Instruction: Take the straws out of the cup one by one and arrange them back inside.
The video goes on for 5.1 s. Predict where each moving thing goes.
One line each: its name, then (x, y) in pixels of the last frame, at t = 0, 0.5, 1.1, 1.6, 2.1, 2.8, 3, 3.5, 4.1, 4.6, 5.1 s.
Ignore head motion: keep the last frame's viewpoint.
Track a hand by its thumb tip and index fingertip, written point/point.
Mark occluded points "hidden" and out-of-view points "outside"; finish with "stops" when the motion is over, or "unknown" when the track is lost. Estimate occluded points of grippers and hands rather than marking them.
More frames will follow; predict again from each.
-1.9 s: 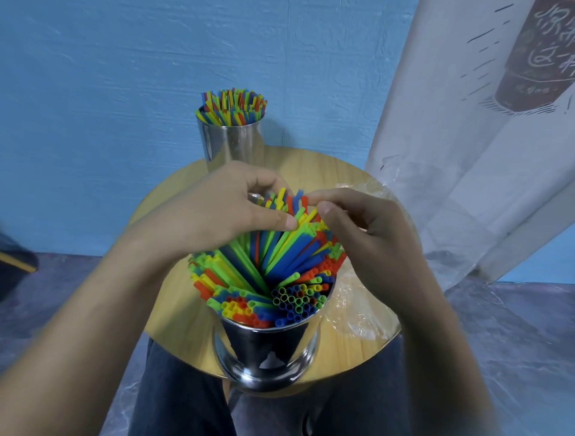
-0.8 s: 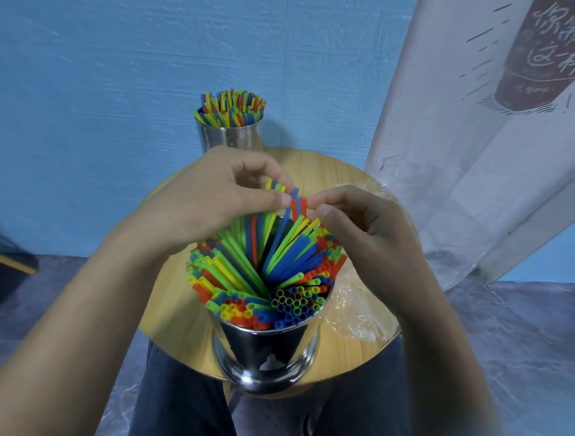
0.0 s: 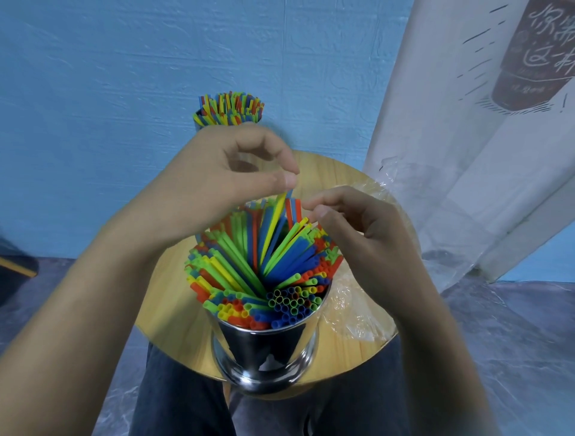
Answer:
yellow straw: (275, 218) (243, 129) (378, 168) (321, 206) hidden hidden hidden hidden hidden hidden hidden
left hand: (300, 180)/(295, 174) (171, 55)/(165, 56) (276, 201)/(276, 179) (282, 226)/(290, 206) (289, 234)/(293, 214) (275, 208)/(270, 199) (274, 229)/(285, 217) (279, 219)/(281, 213) (282, 236)/(284, 224) (284, 227)/(275, 222) (296, 224)/(283, 219)
right hand: (322, 203)/(303, 213) (322, 200)/(302, 187) (419, 153)/(387, 161) (326, 193)/(333, 173) (317, 199)/(305, 199) (308, 210)/(296, 218) (306, 211)/(291, 221) (308, 210)/(296, 218) (308, 212)/(311, 215) (306, 213)/(296, 216) (305, 206)/(296, 210)

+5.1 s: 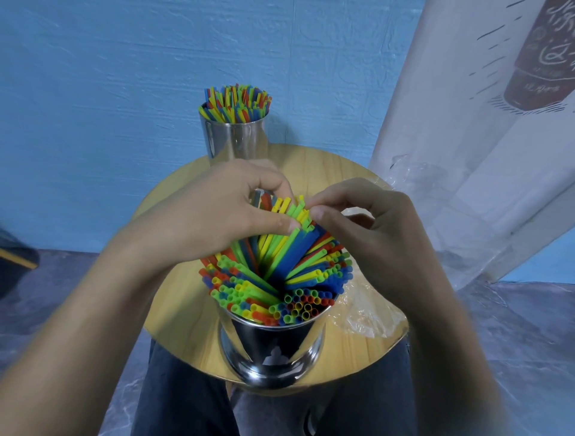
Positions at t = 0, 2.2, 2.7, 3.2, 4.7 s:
bunch of green and yellow straws: (286, 229) (239, 97) (316, 140) (331, 215) hidden
right hand: (318, 206)/(308, 210) (295, 192)/(295, 158) (375, 144)/(352, 145) (343, 163)/(337, 192) (311, 214)/(314, 221)

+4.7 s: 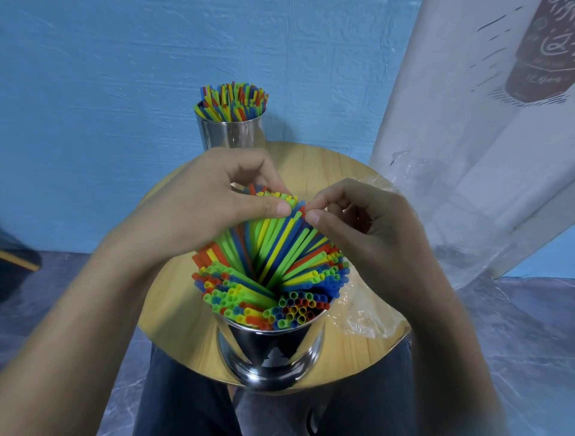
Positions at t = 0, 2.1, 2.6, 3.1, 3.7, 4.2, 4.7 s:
green straw: hidden (299, 242) (288, 255) (288, 255) hidden hidden hidden
green straw: hidden hidden hidden (295, 145) (317, 225) hidden hidden
right hand: (308, 213)/(310, 221) (338, 187)/(316, 193) (313, 211)/(304, 209) (360, 176)/(349, 171) (332, 202)/(330, 202) (307, 206)/(301, 205) (306, 206)/(304, 213)

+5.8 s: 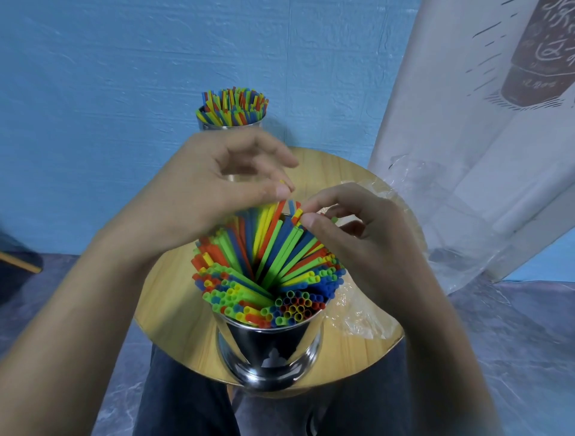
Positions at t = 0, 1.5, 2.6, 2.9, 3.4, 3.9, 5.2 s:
pair of red and yellow straws: (270, 225) (249, 131) (298, 245) (293, 255) (293, 255) (293, 255) hidden
red straw: hidden hidden hidden hidden (291, 235) (293, 226) (320, 218)
left hand: (293, 194)/(293, 168) (192, 85)/(206, 89) (303, 212)/(308, 204) (299, 206)/(309, 208) (304, 208)/(304, 208) (315, 214)/(311, 207) (300, 207)/(308, 203)
right hand: (306, 213)/(302, 216) (324, 187)/(317, 175) (330, 190)/(306, 206) (313, 216)/(308, 218) (310, 209)/(305, 222) (303, 202)/(315, 201) (335, 191)/(339, 168)

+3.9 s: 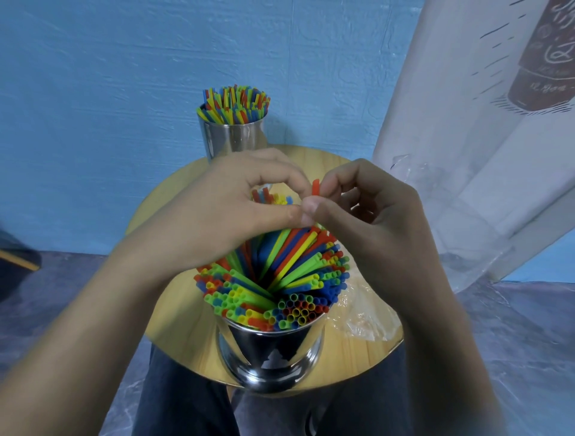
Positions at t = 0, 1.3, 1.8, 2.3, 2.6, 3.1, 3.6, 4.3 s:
red straw: (296, 227) (324, 220) hidden hidden hidden hidden hidden hidden
red straw: hidden (293, 232) (279, 188) (273, 134) (336, 149) (328, 224) hidden hidden
left hand: (319, 215)/(316, 209) (303, 207)/(312, 204) (289, 146)/(288, 150) (177, 67)/(192, 74) (229, 122)/(228, 124) (304, 218)/(313, 210) (311, 210)/(306, 207) (298, 205)/(303, 207)
right hand: (307, 204)/(319, 202) (340, 192)/(344, 169) (324, 219)/(323, 221) (332, 196)/(322, 184) (396, 171)/(380, 159) (340, 197)/(337, 213) (327, 218)/(316, 222) (317, 215)/(311, 226)

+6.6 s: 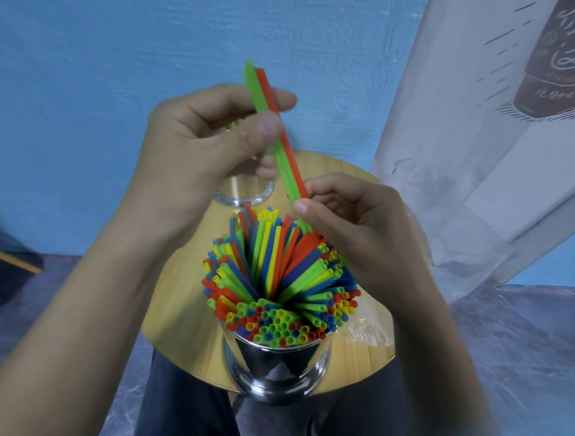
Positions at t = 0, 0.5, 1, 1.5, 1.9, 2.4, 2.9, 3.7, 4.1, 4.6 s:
bunch of red and green straws: (279, 146) (270, 122) (330, 167) (379, 205) (328, 233) (311, 255) hidden hidden hidden hidden
pair of blue straws: hidden hidden hidden hidden hidden hidden hidden (297, 227) (250, 119) (268, 136)
green straw: hidden hidden hidden hidden hidden hidden hidden (332, 234) (280, 213) (280, 213)
left hand: (280, 123)/(288, 109) (226, 99)/(244, 105) (298, 191)/(305, 157) (305, 232)/(313, 227) (304, 228)/(308, 223) (308, 223)/(308, 223) (308, 225)/(306, 221) (323, 205)/(323, 203) outside unknown
right hand: (294, 203)/(292, 210) (350, 172)/(345, 152) unknown

